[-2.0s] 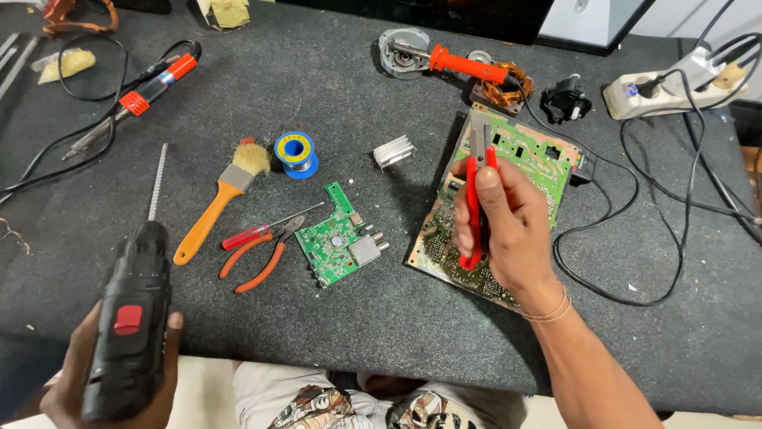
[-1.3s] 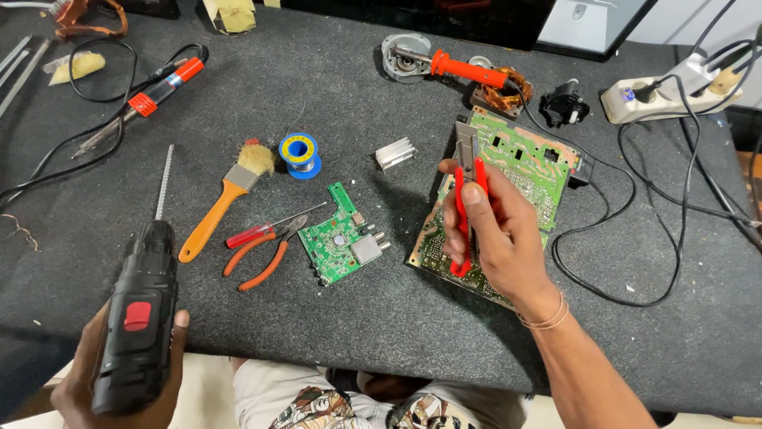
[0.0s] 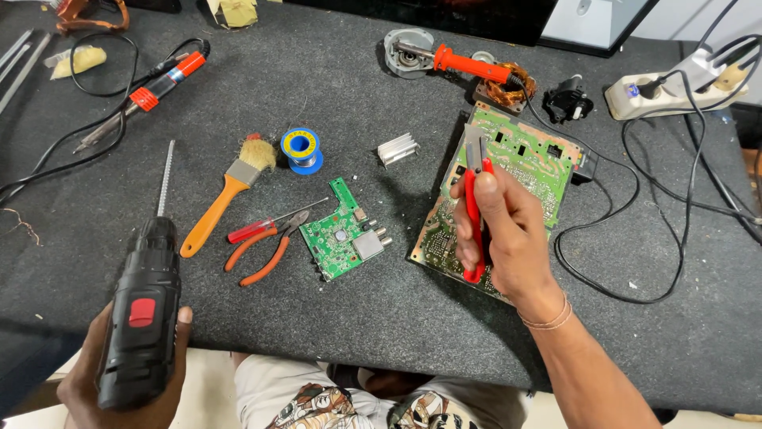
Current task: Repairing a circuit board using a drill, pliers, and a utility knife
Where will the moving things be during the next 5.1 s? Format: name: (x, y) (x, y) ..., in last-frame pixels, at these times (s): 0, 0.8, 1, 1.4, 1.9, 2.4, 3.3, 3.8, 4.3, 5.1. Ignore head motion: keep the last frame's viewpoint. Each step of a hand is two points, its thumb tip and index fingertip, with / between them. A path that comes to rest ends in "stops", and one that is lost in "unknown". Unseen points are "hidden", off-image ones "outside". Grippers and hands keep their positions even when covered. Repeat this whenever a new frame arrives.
black cordless drill: (144, 300) (128, 304) (129, 304) (132, 305) (142, 303) (146, 304) (164, 294) (177, 278) (181, 248) (182, 250)
left hand: (185, 314)/(134, 303) (182, 322)/(122, 329) (181, 321)/(102, 334) (181, 316)/(135, 320) (188, 318)/(143, 309) (188, 317)/(139, 306) (193, 321)/(139, 276) (168, 333)/(146, 252) (190, 300)/(164, 211) (177, 286)/(163, 212)
right hand: (480, 181)/(456, 198) (480, 181)/(455, 206) (480, 179)/(458, 206) (476, 180)/(453, 204) (475, 184)/(441, 195) (476, 181)/(441, 194) (479, 178)/(444, 199) (477, 179)/(445, 198) (482, 174)/(463, 206) (496, 168)/(465, 208)

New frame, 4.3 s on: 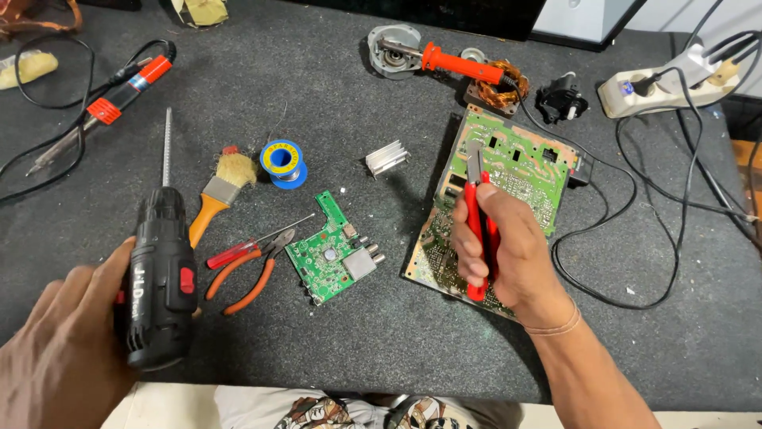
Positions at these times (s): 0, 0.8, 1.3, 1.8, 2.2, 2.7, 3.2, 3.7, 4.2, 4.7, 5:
black cordless drill: (158, 276) (160, 279) (160, 276) (178, 294) stops
red utility knife: (479, 224) (479, 226) (499, 192) (465, 228) (404, 256) (408, 289) (409, 280) (413, 280) (406, 283) stops
large green circuit board: (493, 211) (493, 211) (493, 211) (493, 211) (493, 211) (493, 211) (494, 205) (492, 206) (493, 219) (501, 213) (511, 215)
left hand: (171, 332)/(136, 238) (156, 318)/(136, 238) (133, 346)/(131, 239) (397, 345)/(342, 261) (413, 271)/(401, 211) (428, 292)/(422, 243) (431, 280)/(427, 239) (430, 281)/(425, 239) (420, 282)/(413, 248) (422, 282)/(414, 256) (418, 281)/(416, 255)
right hand: (480, 188)/(460, 221) (495, 183)/(463, 223) (525, 167)/(469, 168) (478, 224)/(469, 197) (461, 265)/(443, 207) (467, 207)/(460, 181) (535, 145)/(547, 128) (527, 153)/(534, 134) (527, 155)/(549, 132) (540, 135)/(562, 136) (565, 129)/(581, 156)

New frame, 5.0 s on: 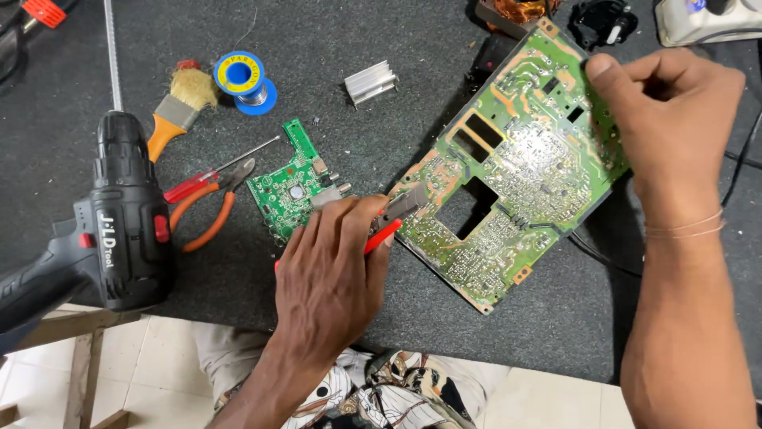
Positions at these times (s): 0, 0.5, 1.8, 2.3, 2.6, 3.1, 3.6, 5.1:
red utility knife: (362, 238) (349, 240) (340, 266) (348, 246) (346, 266) (349, 280) (326, 263) (301, 268)
large green circuit board: (519, 167) (522, 167) (515, 217) (515, 210) (512, 182) (508, 179) (506, 189) (517, 204)
left hand: (383, 234)/(380, 203) (374, 248)/(372, 206) (365, 268)/(361, 228) (375, 241)/(368, 205) (384, 266)/(376, 227) (384, 274)/(404, 255) (337, 265)/(378, 231) (332, 280)/(371, 242)
right hand: (599, 56)/(613, 92) (596, 109)/(601, 87) (571, 145)/(547, 129) (567, 142)/(533, 101) (580, 121)/(561, 86) (593, 143)/(559, 78) (577, 149)/(541, 96) (560, 155)/(545, 127)

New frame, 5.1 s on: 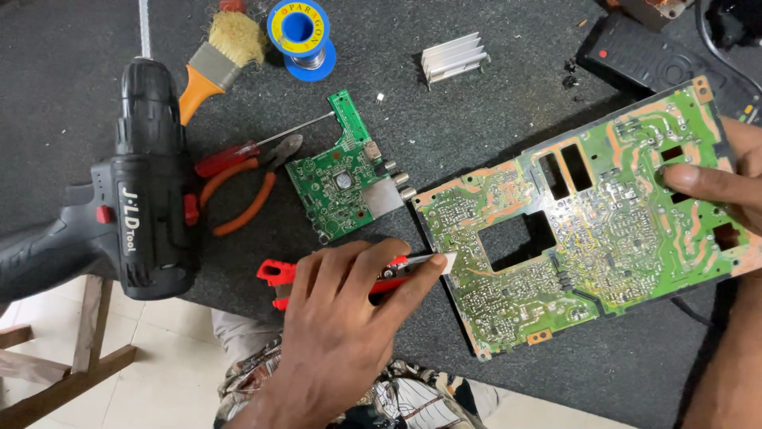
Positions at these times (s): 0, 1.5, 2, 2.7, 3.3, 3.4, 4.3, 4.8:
red utility knife: (355, 275) (375, 297) (403, 308) (380, 310) (362, 307) (347, 300) (344, 286) (339, 272)
left hand: (388, 293)/(442, 258) (395, 304)/(459, 273) (426, 317)/(494, 292) (409, 322)/(469, 292) (392, 315)/(445, 281) (378, 317)/(432, 273) (395, 276)/(426, 250) (379, 267)/(422, 238)
right hand: (667, 176)/(650, 136) (685, 142)/(656, 146) (686, 147)/(643, 121) (671, 173)/(645, 133) (665, 171)/(647, 121) (666, 172)/(648, 122) (666, 170)/(646, 132) (662, 170)/(643, 130)

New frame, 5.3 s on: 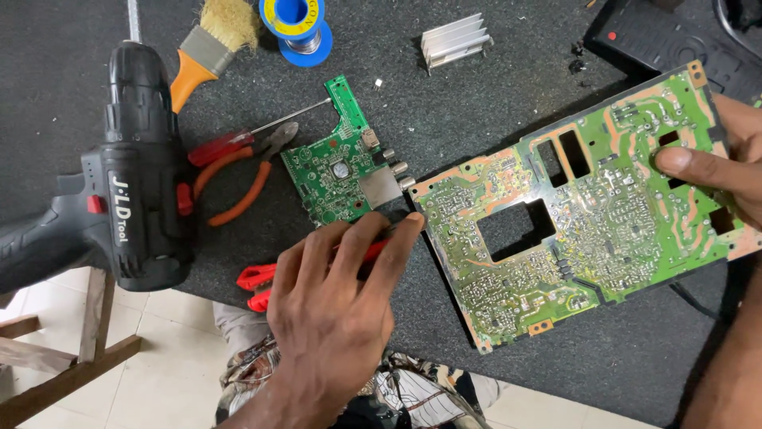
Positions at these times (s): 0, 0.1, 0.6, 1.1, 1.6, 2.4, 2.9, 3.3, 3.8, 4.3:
red utility knife: (333, 262) (335, 260) (333, 260) (333, 260) (336, 262) (431, 344) (386, 332) (398, 315) stops
large green circuit board: (586, 209) (588, 207) (589, 207) (584, 205) (580, 208) (602, 236) (609, 241) (609, 235) stops
left hand: (374, 252)/(416, 219) (377, 255)/(417, 220) (379, 248)/(415, 221) (376, 249)/(415, 221) (373, 247)/(413, 213) (476, 339)/(493, 302) (444, 348)/(467, 320) (461, 336)/(479, 318) (467, 334)/(478, 317) (469, 331)/(479, 315)
right hand: (663, 156)/(645, 116) (661, 158)/(646, 116) (661, 155)/(652, 103) (661, 155)/(654, 106) (661, 156)/(647, 113) (605, 150)/(627, 110) (522, 245)/(531, 127) (504, 275)/(520, 127) stops

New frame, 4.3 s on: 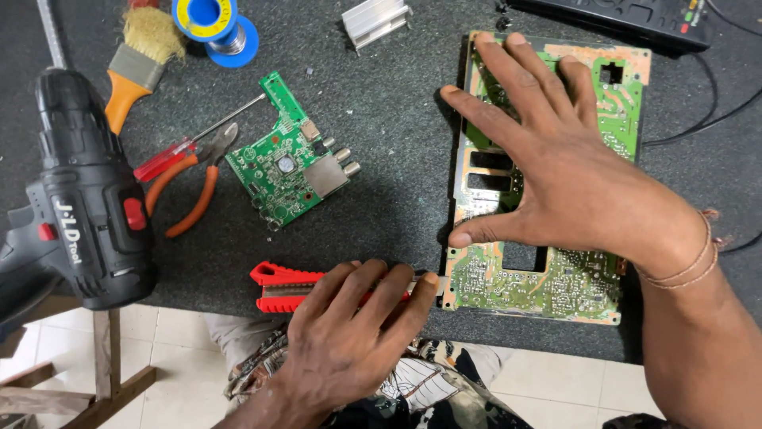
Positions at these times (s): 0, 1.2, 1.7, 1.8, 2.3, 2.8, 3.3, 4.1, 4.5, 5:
red utility knife: (348, 288) (349, 282) (350, 283) (351, 280) (352, 276) (353, 268) (350, 261) stops
left hand: (421, 297)/(431, 280) (418, 292)/(430, 270) (419, 292)/(431, 269) (421, 288)/(433, 268) (424, 276)/(434, 261) (421, 281)/(436, 258) stops

